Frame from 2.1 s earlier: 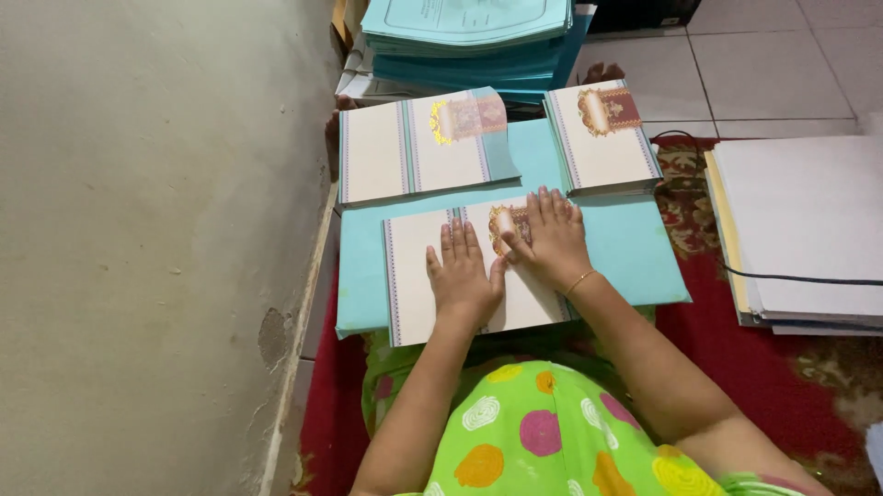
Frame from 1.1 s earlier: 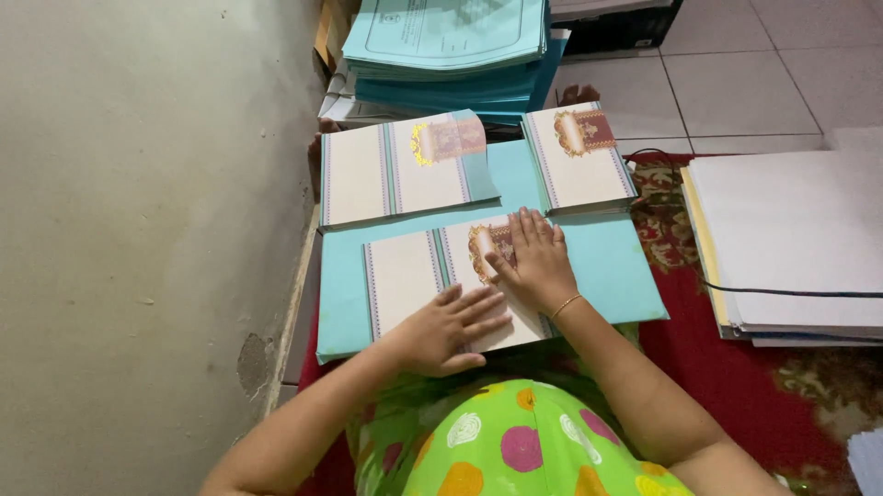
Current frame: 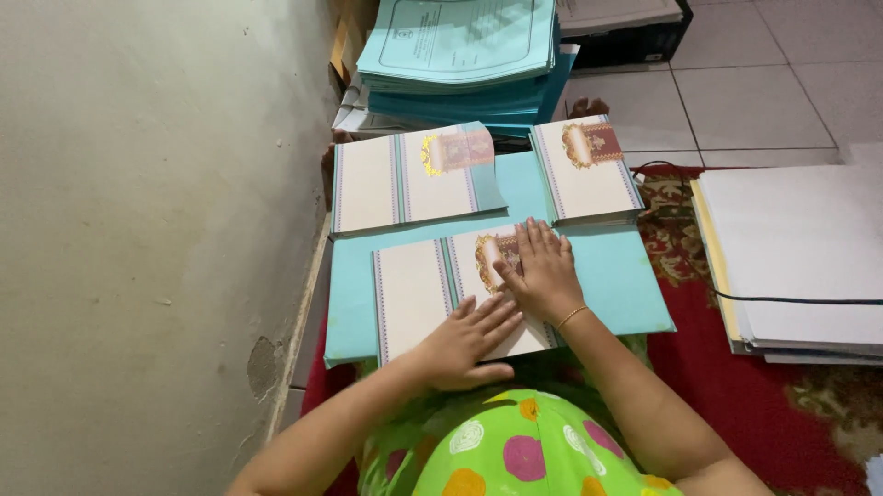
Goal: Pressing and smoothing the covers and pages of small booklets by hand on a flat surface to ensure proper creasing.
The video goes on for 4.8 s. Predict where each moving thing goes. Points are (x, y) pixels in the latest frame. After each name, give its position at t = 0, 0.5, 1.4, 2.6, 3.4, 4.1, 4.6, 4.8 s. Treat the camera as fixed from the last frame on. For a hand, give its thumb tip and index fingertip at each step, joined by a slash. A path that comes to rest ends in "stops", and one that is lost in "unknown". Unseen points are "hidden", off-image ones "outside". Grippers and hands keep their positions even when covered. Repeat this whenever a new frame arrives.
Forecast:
cream and teal card with maroon-gold ornament: (466, 293) (466, 295) (465, 298) (498, 293) stops
left hand: (519, 377)/(523, 318) (529, 360)/(502, 296) (417, 374)/(412, 316) (497, 275)/(471, 245) (492, 263)/(468, 234) (500, 274)/(471, 243) (485, 259)/(458, 232) (523, 331)/(500, 285)
right hand: (495, 263)/(516, 228) (494, 263)/(515, 229) (497, 262)/(514, 232) (502, 267)/(499, 245) stops

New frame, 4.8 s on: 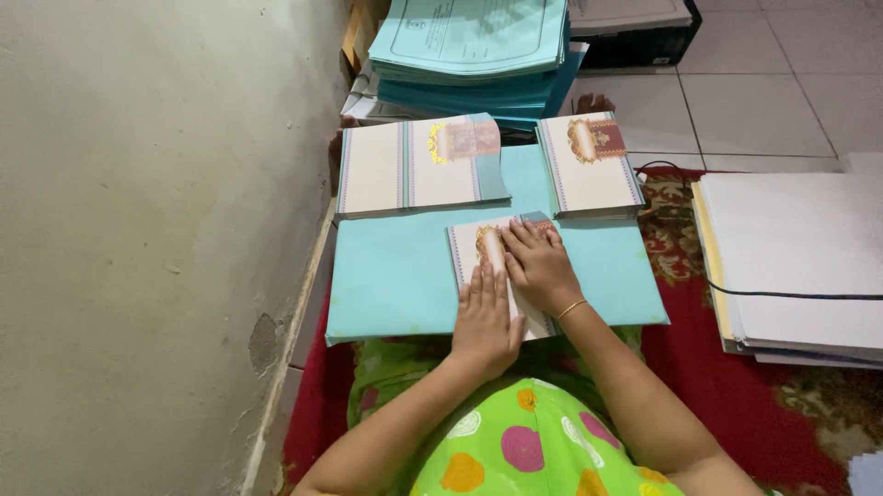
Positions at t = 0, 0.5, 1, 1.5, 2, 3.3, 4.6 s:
cream and teal card with maroon-gold ornament: (502, 276) (502, 280) (502, 281) (506, 278) (513, 267) (482, 264) (486, 278)
left hand: (522, 317)/(502, 271) (503, 272)/(480, 239) (492, 252)/(466, 223) (524, 342)/(522, 286) (555, 337)/(526, 260) (496, 319)/(475, 276) (526, 352)/(474, 296)
right hand: (506, 256)/(500, 233) (507, 257)/(500, 233) (507, 257)/(500, 231) (537, 237)/(525, 215) (555, 223)/(536, 189) (477, 273)/(464, 247) (480, 286)/(469, 260)

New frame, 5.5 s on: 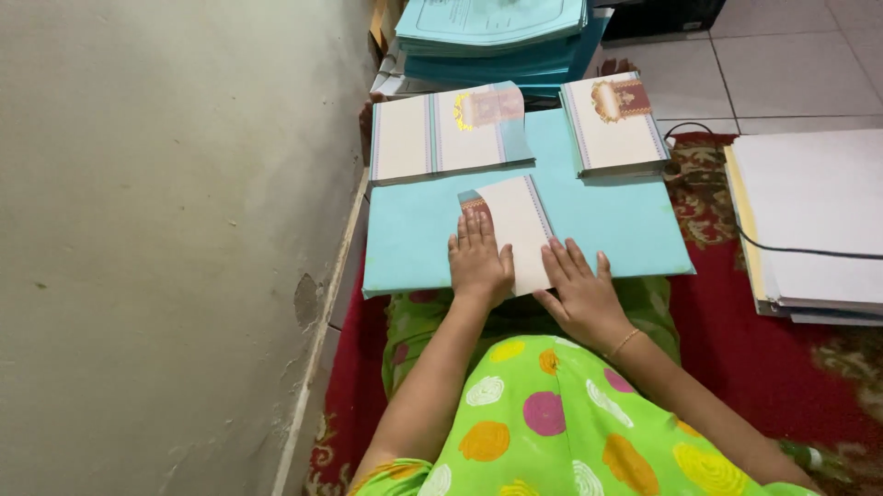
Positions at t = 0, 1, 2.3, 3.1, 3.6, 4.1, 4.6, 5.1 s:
left hand: (508, 244)/(483, 215) (514, 250)/(484, 216) (515, 250)/(483, 217) (511, 259)/(488, 227) (523, 260)/(489, 229) (519, 210)/(477, 189) (520, 215)/(477, 196) (534, 256)/(488, 226)
right hand: (533, 291)/(543, 252) (501, 207)/(519, 182) (502, 201)/(519, 178) (507, 241)/(510, 213) (509, 242)/(511, 213) (512, 244)/(512, 215) (516, 249)/(510, 215) (509, 243)/(511, 213)

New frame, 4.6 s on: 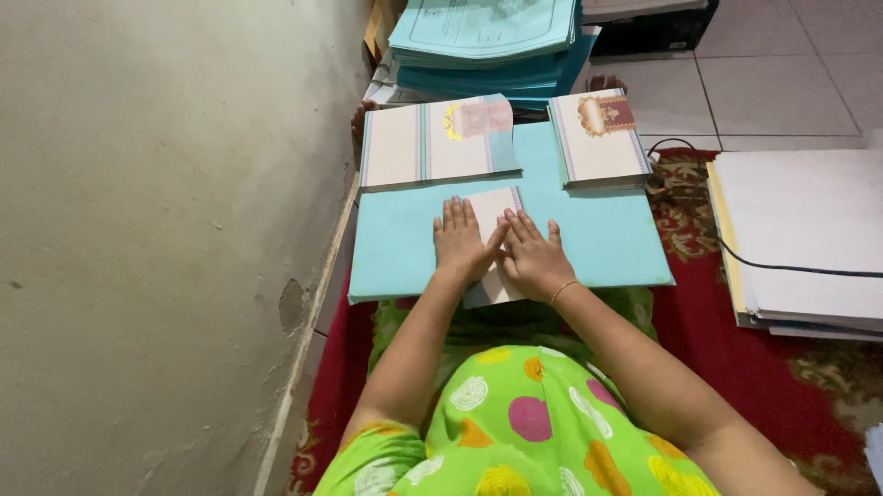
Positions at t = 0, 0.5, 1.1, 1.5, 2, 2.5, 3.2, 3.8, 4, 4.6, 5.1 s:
left hand: (508, 223)/(466, 203) (520, 263)/(476, 233) (487, 222)/(467, 198) (487, 224)/(467, 200) (485, 225)/(465, 201) (486, 224)/(464, 200) (488, 252)/(475, 243) (488, 237)/(450, 217) (502, 250)/(487, 220) (494, 244)/(474, 214) (487, 240)/(466, 212)
right hand: (503, 256)/(498, 223) (497, 250)/(500, 220) (510, 292)/(523, 258) (500, 230)/(516, 205) (496, 205)/(511, 182) (492, 217)/(502, 192) (559, 289)/(529, 267) (522, 228)/(554, 208) (507, 243)/(520, 215) (514, 240)/(529, 211) (518, 236)/(540, 209)

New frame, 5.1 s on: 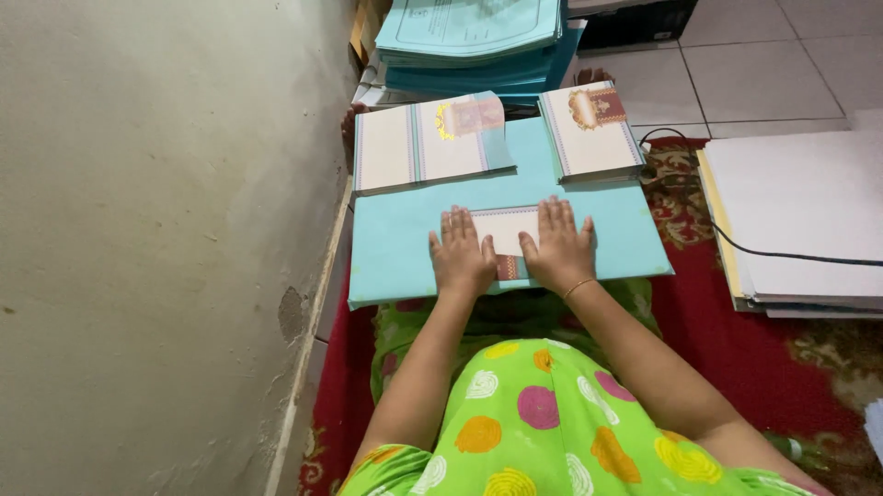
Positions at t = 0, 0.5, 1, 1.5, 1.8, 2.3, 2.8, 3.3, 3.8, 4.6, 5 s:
cream and teal card with maroon-gold ornament: (510, 245) (514, 242) (515, 293) (498, 244) (499, 247) stops
left hand: (489, 239)/(467, 212) (484, 239)/(456, 214) (467, 325)/(478, 308) (455, 230)/(421, 212) (490, 244)/(475, 216) (475, 242)/(449, 217) (480, 244)/(444, 222) (496, 252)/(483, 223) (459, 248)/(433, 225) (466, 250)/(438, 225) (489, 253)/(457, 221)
right hand: (520, 233)/(540, 205) (539, 230)/(560, 204) (590, 307)/(577, 294) (541, 206)/(550, 187) (490, 240)/(491, 217) (518, 229)/(530, 203) (523, 231)/(539, 202) (498, 254)/(490, 223) (532, 232)/(537, 204) (539, 227)/(547, 200) (525, 233)/(531, 206)

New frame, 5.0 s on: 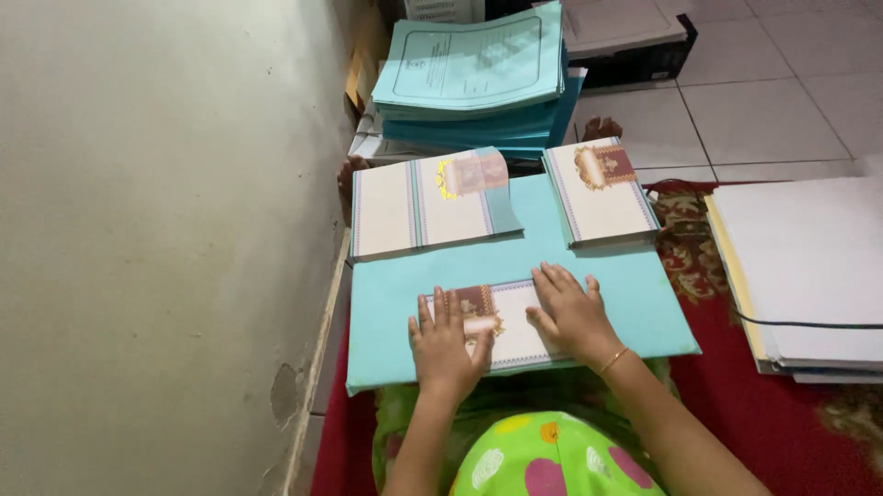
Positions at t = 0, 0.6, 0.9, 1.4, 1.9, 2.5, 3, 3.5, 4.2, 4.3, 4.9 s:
cream and teal card with maroon-gold ornament: (502, 328) (492, 326) (506, 287) (598, 168) (589, 180) stops
cream and teal card with maroon-gold ornament: (433, 203) (433, 203) (433, 203) (433, 203) (433, 203) (433, 203) (419, 194) (425, 216) (461, 313) stops
left hand: (490, 333)/(453, 294) (483, 328)/(446, 286) (473, 310)/(435, 269) (584, 238)/(556, 194) (574, 235)/(561, 208) (506, 224)/(492, 199) (427, 244)/(421, 221) (418, 253)/(425, 243) (491, 310)/(451, 270) stops
right hand: (527, 306)/(531, 273) (519, 312)/(520, 278) (551, 261)/(543, 259) (634, 187)/(648, 174) (624, 199)/(637, 190) (551, 211)/(554, 195) (475, 231)/(473, 206) (490, 238)/(484, 227) (541, 380)/(534, 340) (533, 380)/(525, 326) (510, 374)/(521, 314)

